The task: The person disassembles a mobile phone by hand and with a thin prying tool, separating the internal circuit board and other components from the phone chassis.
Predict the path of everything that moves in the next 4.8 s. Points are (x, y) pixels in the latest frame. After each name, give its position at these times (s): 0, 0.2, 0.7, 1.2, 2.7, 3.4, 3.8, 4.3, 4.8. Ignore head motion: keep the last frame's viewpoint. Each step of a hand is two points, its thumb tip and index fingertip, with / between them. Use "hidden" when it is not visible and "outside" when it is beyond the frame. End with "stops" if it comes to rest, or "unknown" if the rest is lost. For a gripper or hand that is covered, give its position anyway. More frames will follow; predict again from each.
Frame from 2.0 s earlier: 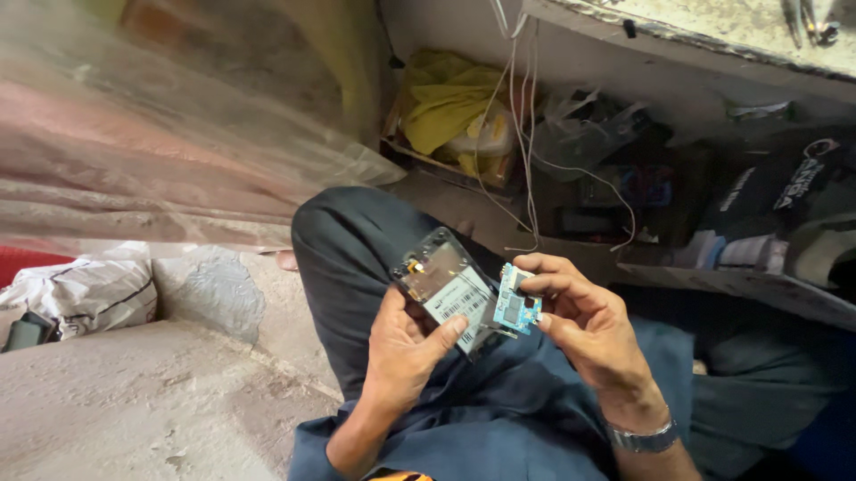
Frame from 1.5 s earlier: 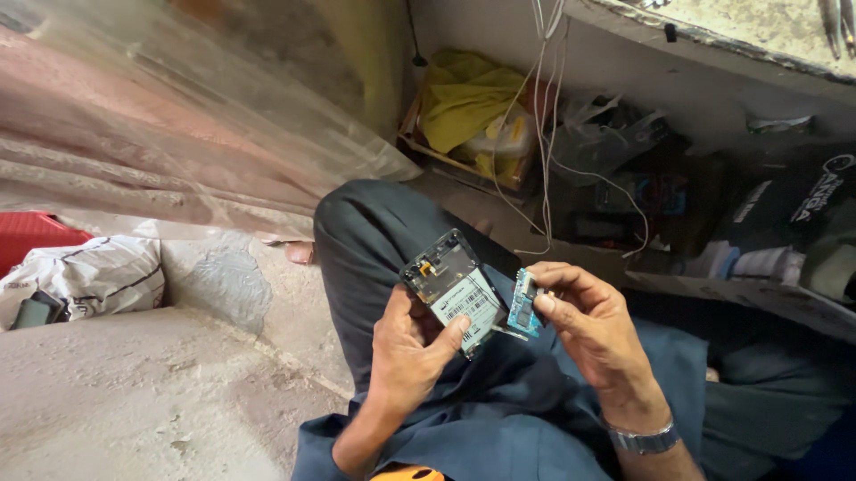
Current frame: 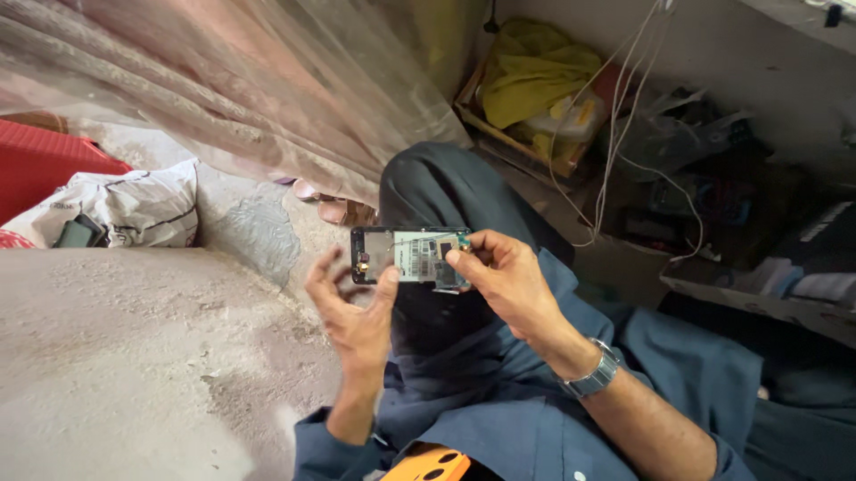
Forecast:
black phone chassis with white barcode label: (408, 257) (413, 254) (415, 257) (425, 257) (425, 273) (412, 271) stops
small blue circuit board: (451, 263) (456, 260) (455, 258) (461, 255) (462, 242) (469, 255) (474, 260) stops
left hand: (393, 272)/(340, 253) (392, 259)/(382, 238) (392, 248)/(383, 244) (418, 251)/(408, 232) (442, 263)/(433, 247) (440, 254)/(433, 244) (446, 258)/(438, 248) (446, 262)/(440, 248) (447, 261)/(441, 256)
right hand: (452, 255)/(450, 254) (457, 252)/(454, 251) (455, 250)/(455, 250) (460, 252)/(461, 247) (454, 255)/(450, 245) (465, 254)/(463, 233) (465, 255)/(456, 235) (466, 258)/(457, 239) (462, 263)/(459, 246)

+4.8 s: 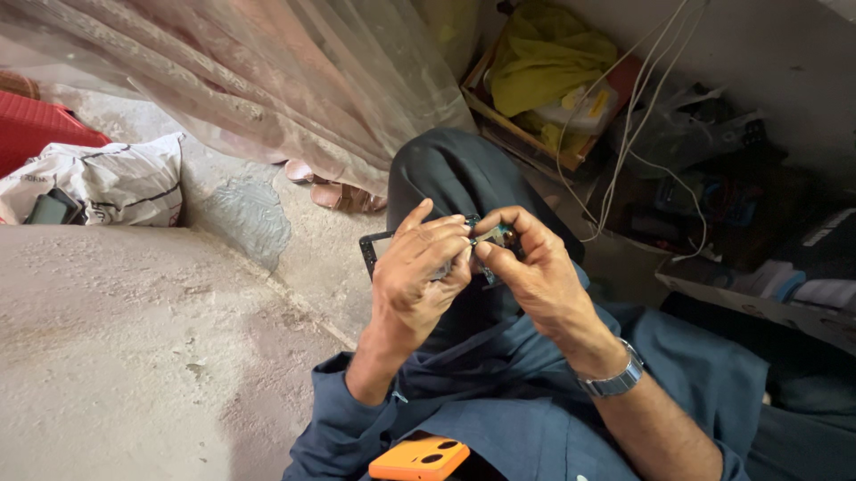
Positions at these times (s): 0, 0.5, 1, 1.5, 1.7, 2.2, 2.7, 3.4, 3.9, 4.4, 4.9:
black phone chassis with white barcode label: (424, 255) (424, 254) (423, 254) (423, 256) (422, 254) (423, 254) (423, 254) (432, 251) (423, 248) (445, 227) (569, 261)
small blue circuit board: (495, 244) (500, 244) (502, 247) (498, 246) (497, 246) (501, 246) (501, 247) (505, 248) (504, 238) (521, 245) (618, 269)
left hand: (467, 245)/(463, 239) (473, 252)/(468, 242) (479, 261)/(476, 254) (472, 256)/(470, 246) (472, 260)/(470, 251) (479, 266)/(475, 254) (479, 269)/(476, 254) (420, 244)/(402, 214) (399, 262)/(371, 238) (431, 213)/(389, 169) (568, 238)/(574, 220)
right hand: (480, 247)/(477, 230) (481, 254)/(482, 238) (483, 256)/(485, 245) (480, 258)/(482, 238) (480, 259)/(479, 236) (481, 258)/(481, 246) (484, 258)/(482, 248) (490, 247)/(492, 216) (491, 233)/(496, 201) (545, 283)/(515, 226) (625, 283)/(624, 256)

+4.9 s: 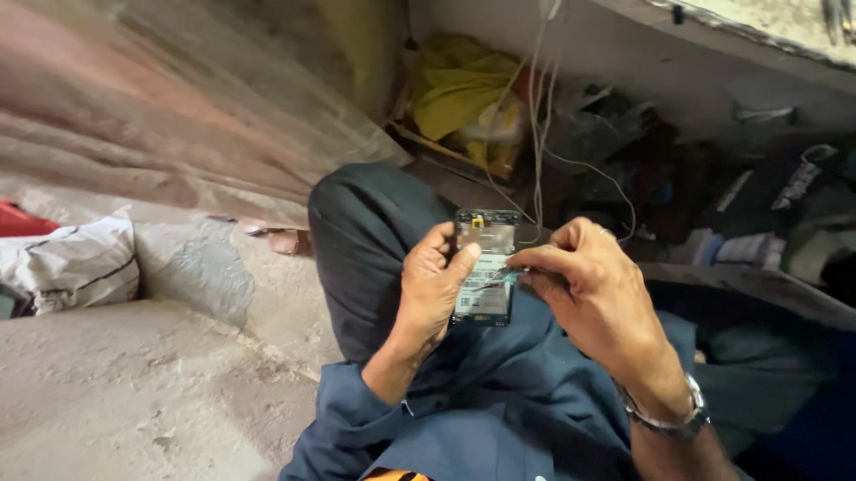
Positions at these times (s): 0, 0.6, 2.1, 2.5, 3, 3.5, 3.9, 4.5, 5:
black phone chassis with white barcode label: (484, 267) (522, 285) stops
small blue circuit board: (515, 269) (538, 248) (533, 243) (528, 248) (524, 248) (519, 251) (519, 251) (522, 250) (527, 250)
left hand: (477, 246)/(480, 227) (516, 275)/(521, 229) (494, 257)/(507, 231) (506, 266)/(508, 226) (507, 265)/(506, 225) (506, 274)/(506, 223) (507, 273)/(507, 223) (515, 270)/(519, 229) (512, 272)/(517, 228)
right hand: (525, 281)/(516, 256) (558, 253)/(563, 217) (554, 247)/(554, 219) (547, 250)/(540, 221) (543, 253)/(538, 223) (538, 250)/(530, 225) (539, 249)/(529, 226) (536, 249)/(544, 221) (556, 251)/(558, 228)

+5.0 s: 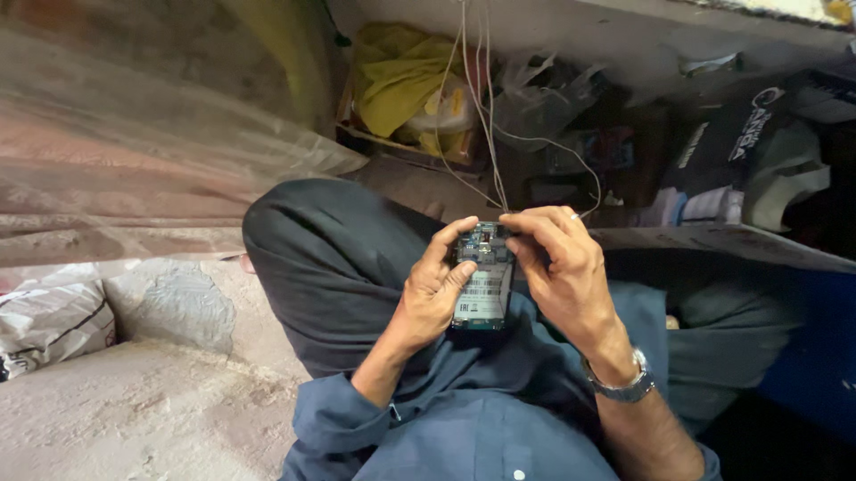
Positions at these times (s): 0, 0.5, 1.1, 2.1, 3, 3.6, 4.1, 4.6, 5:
black phone chassis with white barcode label: (483, 278) (487, 277) (497, 266) (517, 243) (521, 250) (523, 263) (525, 271) stops
small blue circuit board: (484, 244) (491, 243) (508, 227) (527, 203) (532, 209) (536, 224) (540, 231) (543, 236) (546, 239)
thin metal tweezers: hidden hidden outside outside (638, 198) (627, 155) (605, 152) (596, 154) (594, 155)
left hand: (475, 268)/(474, 222) (479, 264)/(481, 216) (487, 250)/(488, 199) (510, 227)/(515, 170) (514, 236)/(519, 178) (517, 246)/(527, 190) (520, 252)/(533, 195) (523, 256)/(538, 202) (525, 258)/(542, 204)
right hand: (512, 242)/(508, 219) (518, 241)/(516, 222) outside outside (619, 206)/(609, 190) (604, 172)/(602, 152) (582, 178)/(575, 161) (580, 178)/(569, 170) (581, 183)/(567, 174)

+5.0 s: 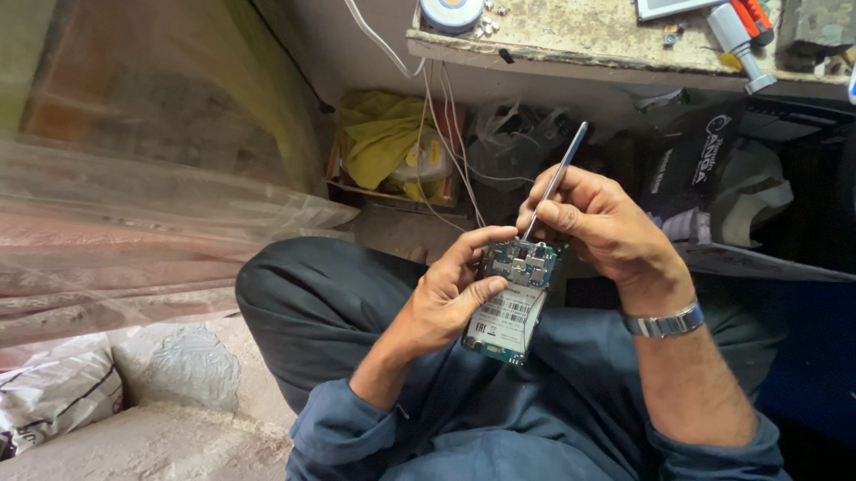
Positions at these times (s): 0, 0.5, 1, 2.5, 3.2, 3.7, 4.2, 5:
small blue circuit board: (522, 263) (526, 267) (529, 271) stops
thin metal tweezers: (555, 182) (553, 184) (551, 188) (587, 211) (589, 214) (587, 215) (590, 216) (616, 264)
left hand: (504, 283)/(514, 231) (507, 286)/(519, 235) (508, 291)/(521, 241) (511, 289)/(522, 236) (515, 294)/(526, 238) stops
right hand: (547, 208)/(534, 201) (547, 210)/(531, 204) (549, 209)/(532, 207) (574, 224)/(565, 214) (584, 224)/(573, 217) (579, 231)/(570, 223) (589, 222)/(574, 212) (570, 272)/(581, 253)

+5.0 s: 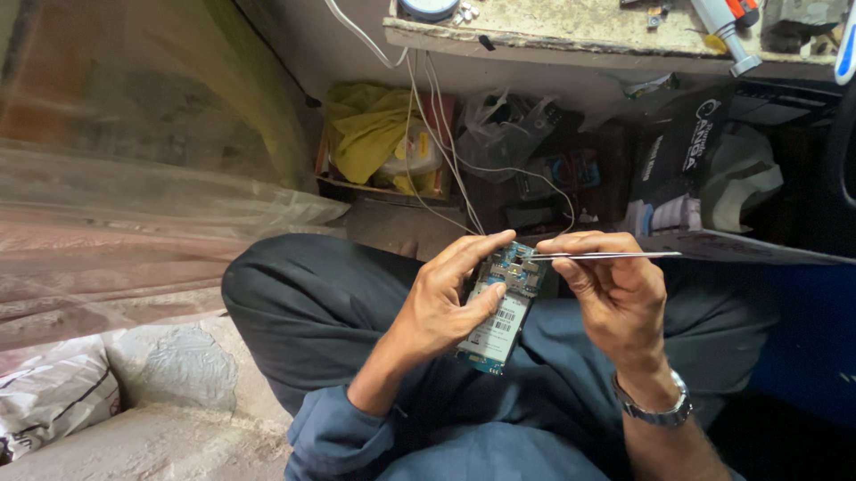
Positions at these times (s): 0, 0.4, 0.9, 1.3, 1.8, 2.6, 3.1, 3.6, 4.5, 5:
thin metal tweezers: (605, 255) (605, 260) (603, 271) (611, 272) (635, 249) (564, 251) (559, 250) (556, 247) (509, 286) (562, 244)
left hand: (503, 291)/(509, 232) (502, 290)/(508, 235) (502, 290)/(504, 238) (502, 294)/(504, 242) (506, 287)/(505, 240) (501, 272)/(503, 244) (505, 266)/(502, 244) (493, 261)/(495, 234) (487, 259)/(490, 232) (491, 260)/(487, 229)
right hand: (559, 265)/(570, 245) (560, 268)/(570, 247) (559, 279)/(569, 259) (565, 277)/(580, 259) (595, 260)/(591, 246) (530, 274)/(538, 255) (527, 275)/(535, 255) (529, 268)/(535, 255) (513, 287)/(511, 260) (531, 260)/(524, 248)

